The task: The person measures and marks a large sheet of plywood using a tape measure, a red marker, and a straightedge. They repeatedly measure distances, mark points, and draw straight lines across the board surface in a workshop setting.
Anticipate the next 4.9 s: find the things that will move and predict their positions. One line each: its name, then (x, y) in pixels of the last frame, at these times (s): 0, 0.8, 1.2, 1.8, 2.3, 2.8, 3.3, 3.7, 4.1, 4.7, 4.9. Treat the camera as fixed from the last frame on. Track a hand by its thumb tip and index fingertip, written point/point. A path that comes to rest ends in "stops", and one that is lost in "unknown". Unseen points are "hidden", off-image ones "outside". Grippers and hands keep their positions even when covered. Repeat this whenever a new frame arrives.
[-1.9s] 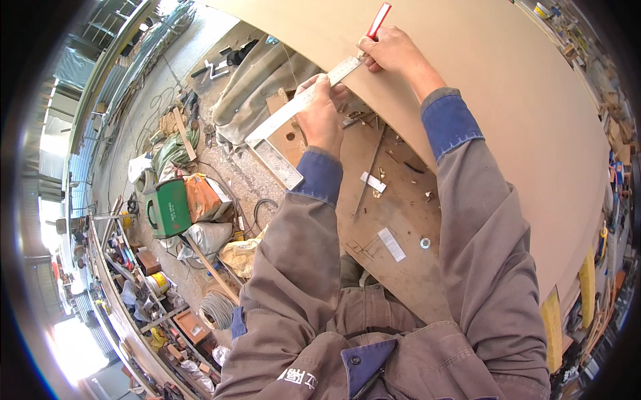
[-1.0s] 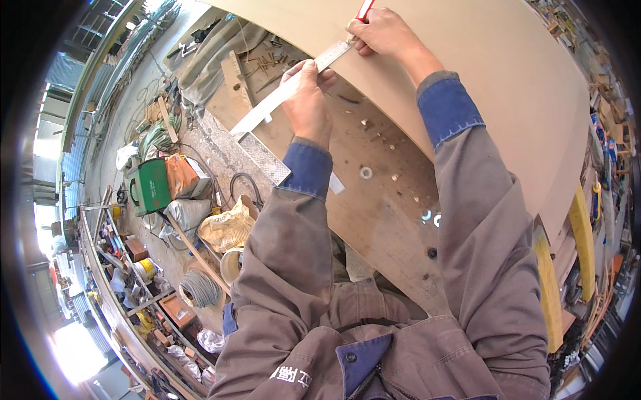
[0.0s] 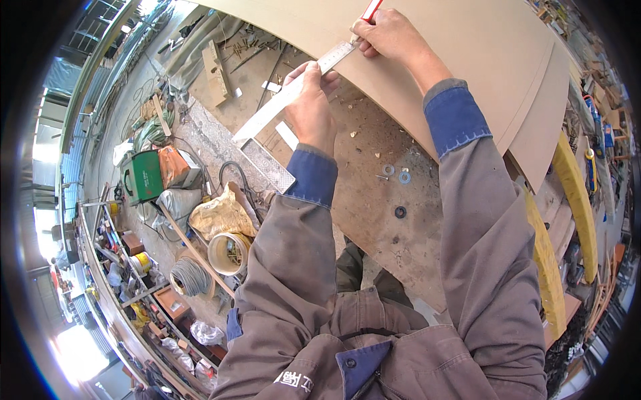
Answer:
steel try square: (270, 110) (306, 153) (331, 176) (363, 209) (370, 209) (341, 154) (271, 272) (264, 259) (257, 247) (198, 187) (185, 160)
red carpenter's pencil: (369, 14) (425, 46) (455, 73) (490, 115) (499, 127) (482, 89) (460, 98) (477, 88) (495, 98) (410, 49) (420, 59)
left hand: (311, 65)/(310, 64) (362, 108)/(355, 105) (392, 136)/(384, 132) (431, 175)/(423, 168) (438, 181)/(431, 174) (392, 120)/(388, 116) (279, 274)/(280, 277) (294, 308)/(296, 310) (260, 260)/(261, 263) (197, 196)/(203, 199) (187, 181)/(190, 185)
right hand: (355, 23)/(360, 39) (410, 64)/(410, 79) (441, 90)/(443, 105) (476, 131)/(473, 141) (484, 137)/(481, 150) (462, 92)/(452, 100) (443, 95)/(433, 104) (458, 82)/(449, 92) (481, 91)/(469, 98) (397, 41)/(387, 52) (405, 52)/(397, 57)

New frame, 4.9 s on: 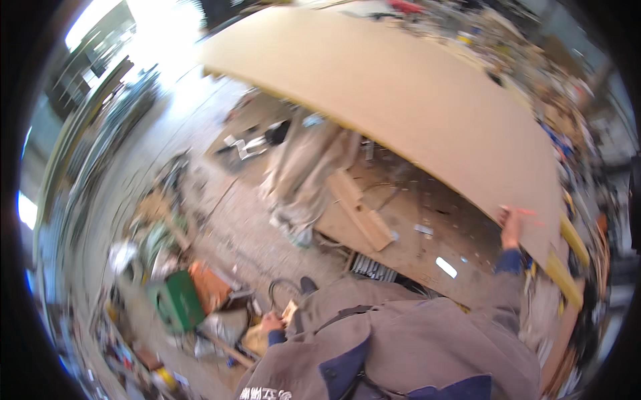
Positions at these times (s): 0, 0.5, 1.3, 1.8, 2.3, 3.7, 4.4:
steel try square: (274, 292) (238, 203) (451, 96) (468, 126) stops
red carpenter's pencil: (520, 212) (418, 264) (424, 296) (385, 289) hidden (195, 169) (184, 120)
left hand: (270, 312)/(275, 315) (247, 217)/(251, 221) (452, 105)/(449, 100) (327, 281)/(325, 278) (265, 296)/(270, 289) (177, 207)/(179, 212) (158, 146)/(160, 154)
right hand: (510, 206)/(505, 209) (407, 262)/(399, 268) (417, 295)/(410, 298) (383, 297)/(381, 294) (330, 284)/(329, 284) (198, 173)/(201, 176) (182, 122)/(184, 126)

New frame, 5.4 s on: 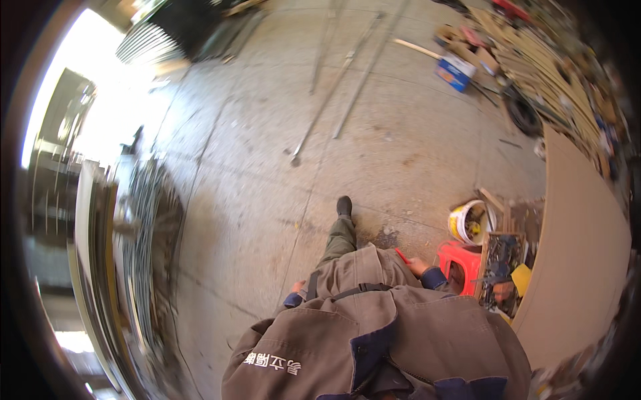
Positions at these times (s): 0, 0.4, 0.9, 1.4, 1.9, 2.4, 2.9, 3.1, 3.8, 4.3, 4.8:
red carpenter's pencil: (404, 257) (414, 251) (451, 167) (487, 162) (514, 159) (584, 176) (620, 231) (617, 240) stops
left hand: (312, 280)/(310, 282) (330, 159)/(326, 166) (375, 121)/(374, 123) (443, 98)/(438, 99) (525, 102)/(520, 103) (524, 108)/(519, 108) (568, 153)/(564, 151) (587, 171)/(583, 170) (608, 216)/(608, 217) (607, 227)/(610, 231) (606, 229)/(608, 233)
right hand: (400, 265)/(400, 266) (408, 253)/(406, 258) (447, 169)/(445, 176) (473, 156)/(468, 162) (512, 154)/(508, 158) (583, 172)/(578, 170) (620, 224)/(616, 232) (617, 235)/(614, 240) stops

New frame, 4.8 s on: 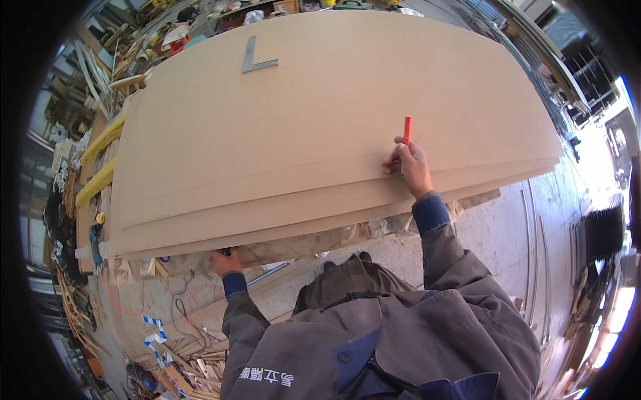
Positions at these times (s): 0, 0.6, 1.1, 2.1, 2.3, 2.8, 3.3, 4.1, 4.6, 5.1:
red carpenter's pencil: (407, 134) (365, 223) (388, 243) (410, 242) (415, 247) (405, 249) (461, 190) (344, 223) (322, 200) (420, 141)
blue and yellow tape measure: (224, 252) (338, 281) (379, 267) (406, 255) (410, 258) (396, 262) (378, 266) (366, 253) (348, 227) (439, 168)
left hand: (231, 248)/(215, 244) (332, 271)/(333, 260) (391, 267)/(377, 251) (419, 254)/(398, 237) (403, 247)/(406, 242) (400, 259)/(387, 245) (391, 264)/(387, 260) (316, 229)/(324, 230) (193, 214)/(201, 216) (234, 203)/(240, 205)
right hand: (400, 143)/(393, 139) (362, 233)/(358, 238) (390, 252)/(381, 257) (411, 255)/(402, 246) (414, 257)/(402, 250) (408, 262)/(397, 256) (458, 202)/(450, 201) (348, 234)/(344, 239) (324, 212)/(336, 215) (425, 155)/(424, 153)

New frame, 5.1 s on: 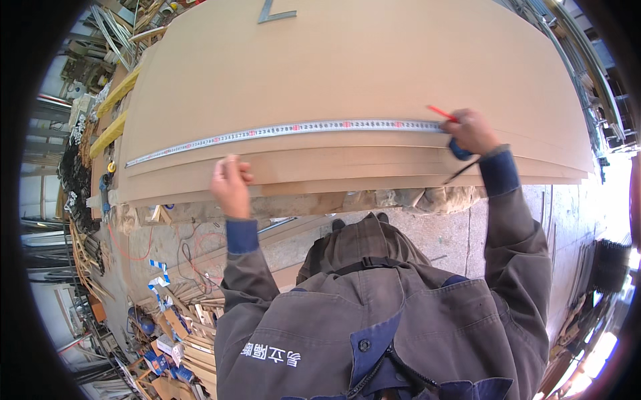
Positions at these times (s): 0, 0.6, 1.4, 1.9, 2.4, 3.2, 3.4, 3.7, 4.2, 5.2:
red carpenter's pencil: (444, 114) (505, 128) (500, 104) (456, 106) (454, 106) (451, 104) (465, 108) (464, 105) (491, 104) (504, 139)
blue and yellow tape measure: (460, 148) (509, 156) (511, 147) (511, 147) (511, 147) (511, 147) (511, 147) (511, 147) (511, 147) (504, 141)
left hand: (232, 156)/(240, 159) (469, 169)/(465, 133) (476, 170)/(481, 147) (483, 169)/(488, 142) (483, 170)/(489, 143) (479, 167)/(476, 152) (482, 167)/(481, 159) (480, 168)/(481, 159) (484, 165)/(488, 144) (478, 171)/(490, 141)
right hand: (448, 131)/(447, 128) (502, 131)/(504, 135) (491, 98)/(478, 108) (443, 107)/(440, 116) (441, 108)/(437, 118) (436, 108)/(437, 120) (446, 109)/(447, 123) (448, 104)/(447, 117) (480, 95)/(472, 90) (497, 135)/(497, 125)

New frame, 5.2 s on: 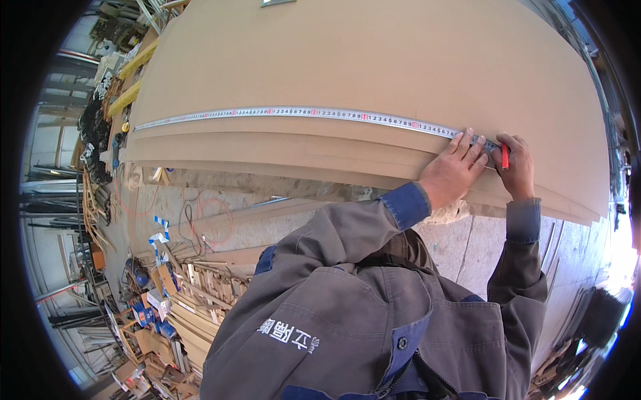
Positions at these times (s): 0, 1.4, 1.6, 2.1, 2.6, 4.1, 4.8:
red carpenter's pencil: (505, 155) (526, 164) (528, 163) (492, 123) (498, 123) stops
blue and yellow tape measure: (504, 158) (521, 173) stops
right hand: (498, 149)/(500, 138) (518, 155)/(521, 148) (522, 155)/(524, 147) (481, 114)/(473, 124) (485, 114)/(478, 125) (490, 122)/(487, 133) (489, 122)/(485, 133)

